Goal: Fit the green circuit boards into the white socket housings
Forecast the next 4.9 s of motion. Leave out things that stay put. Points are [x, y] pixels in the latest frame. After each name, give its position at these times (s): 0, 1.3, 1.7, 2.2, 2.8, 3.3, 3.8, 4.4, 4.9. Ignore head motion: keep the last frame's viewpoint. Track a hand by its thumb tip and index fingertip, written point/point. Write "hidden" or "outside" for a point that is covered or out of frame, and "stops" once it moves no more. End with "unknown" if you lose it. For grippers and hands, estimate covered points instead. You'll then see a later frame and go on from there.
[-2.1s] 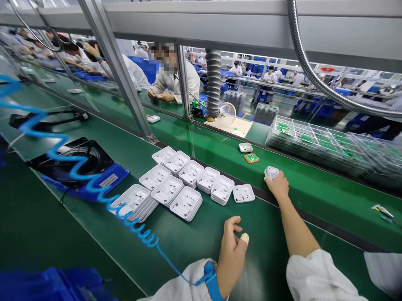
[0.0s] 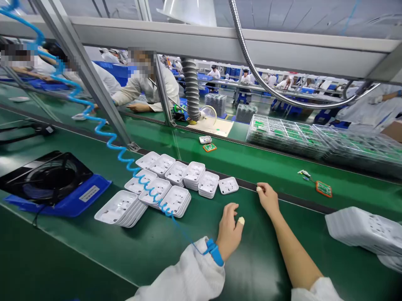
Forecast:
green circuit board with orange rim and wired connector: [323, 189] [323, 189] [323, 189] [323, 189] [323, 189] [244, 166] [251, 232] [260, 247] [265, 249]
left hand: [240, 218]/[240, 205] [249, 215]/[254, 209] [249, 217]/[254, 211] [250, 216]/[254, 211] [251, 217]/[255, 211] [250, 215]/[254, 208] [243, 206]/[246, 202] [260, 223]/[258, 221] [259, 226]/[262, 221]
right hand: [259, 186]/[257, 183] [289, 184]/[292, 188] [286, 179]/[287, 181] [285, 174]/[284, 174] [273, 168]/[273, 168] [250, 163]/[251, 159] [265, 211]/[262, 210] [273, 219]/[266, 216] [273, 225]/[267, 224]

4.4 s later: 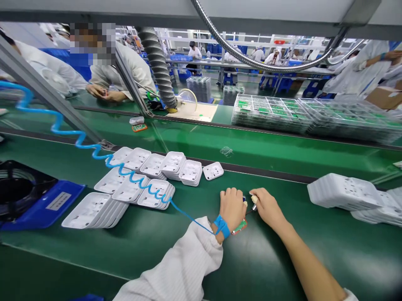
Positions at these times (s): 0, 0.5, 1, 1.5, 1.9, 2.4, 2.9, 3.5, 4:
white socket housing: [213, 171] [213, 171] [213, 171] [213, 171] [213, 171] [213, 171] [219, 180] [240, 204] [241, 208]
green circuit board with orange rim and wired connector: [240, 226] [247, 228] [249, 228] [247, 228] [247, 229] [241, 234] [238, 224] [254, 235] [258, 232]
left hand: [245, 202]/[242, 201] [243, 205]/[246, 201] [245, 206]/[247, 206] [246, 206]/[246, 207] [246, 206]/[246, 207] [240, 202]/[242, 202] [224, 190]/[226, 185] [231, 197]/[235, 189] [238, 201]/[241, 197]
right hand: [257, 197]/[251, 195] [256, 202]/[251, 202] [256, 202]/[250, 205] [257, 202]/[251, 205] [256, 202]/[251, 206] [250, 202]/[245, 201] [246, 201]/[249, 203] [251, 203]/[244, 198] [248, 203]/[246, 196]

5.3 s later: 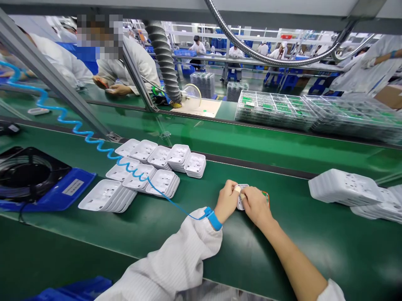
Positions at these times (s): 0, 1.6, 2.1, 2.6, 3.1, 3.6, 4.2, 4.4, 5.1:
white socket housing: [241, 196] [242, 199] [253, 146] [257, 126] stops
green circuit board with orange rim and wired connector: [264, 199] hidden [253, 164] [246, 132] stops
left hand: [237, 188]/[239, 188] [238, 188]/[245, 187] [230, 183]/[232, 178] [233, 187]/[237, 184] stops
right hand: [245, 196]/[242, 198] [247, 203]/[241, 192] [256, 157]/[260, 151] [237, 187]/[231, 184] stops

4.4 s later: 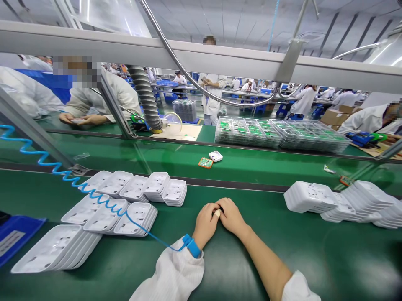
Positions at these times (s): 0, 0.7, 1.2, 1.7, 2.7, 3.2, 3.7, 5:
green circuit board with orange rim and wired connector: [345, 181] [345, 181] [345, 181] [345, 181] [345, 181] [345, 181] [345, 181] [279, 174]
right hand: [221, 210]/[216, 209] [221, 210]/[216, 209] [221, 210]/[216, 210] [221, 210]/[216, 210] [221, 210]/[215, 209] [221, 210]/[216, 209] [221, 210]/[216, 209] [258, 163]/[263, 164]

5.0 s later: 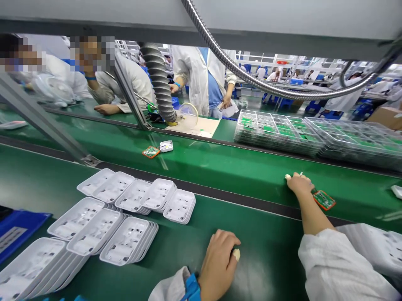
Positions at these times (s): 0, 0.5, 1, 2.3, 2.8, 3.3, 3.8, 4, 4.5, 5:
green circuit board with orange rim and wired connector: [324, 200] [265, 194] outside outside hidden outside outside outside hidden hidden
left hand: [233, 253]/[241, 249] [232, 250]/[239, 243] [235, 255]/[245, 252] [256, 279]/[255, 270] [248, 278]/[256, 264] [252, 280]/[253, 277] [250, 284]/[253, 285] [248, 285]/[253, 288] [248, 263]/[254, 248] [241, 287]/[246, 269]
right hand: [289, 175]/[294, 176] [269, 187]/[267, 183] [271, 253]/[266, 245] [270, 280]/[262, 274] [263, 289]/[254, 283] [269, 284]/[261, 281] [267, 287]/[259, 289] [266, 290]/[258, 292] [266, 266]/[260, 266] [262, 247]/[259, 232]

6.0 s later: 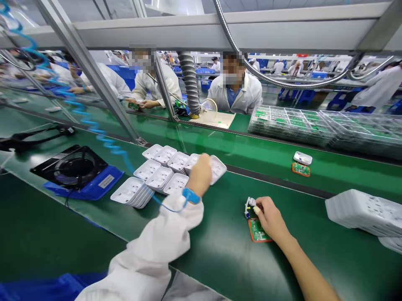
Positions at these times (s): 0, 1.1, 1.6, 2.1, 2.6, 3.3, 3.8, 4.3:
green circuit board with orange rim and wired connector: [259, 230] [264, 231] [270, 224] [276, 217] [274, 218] hidden hidden [275, 201]
white socket housing: [215, 169] [250, 214] [248, 212] [250, 211] [248, 211] [247, 208] [248, 211] [263, 182]
left hand: [207, 167]/[211, 163] [248, 205]/[251, 202] [245, 199]/[248, 200] [246, 200]/[250, 200] [246, 201]/[249, 200] [241, 199]/[245, 194] [244, 201]/[253, 197] [237, 193]/[241, 187]
right hand: [259, 209]/[256, 207] [258, 209]/[255, 202] [251, 211]/[249, 211] [254, 210]/[250, 211] [253, 211]/[249, 213] [252, 211]/[251, 212] [253, 214]/[250, 206] [266, 183]/[267, 179]

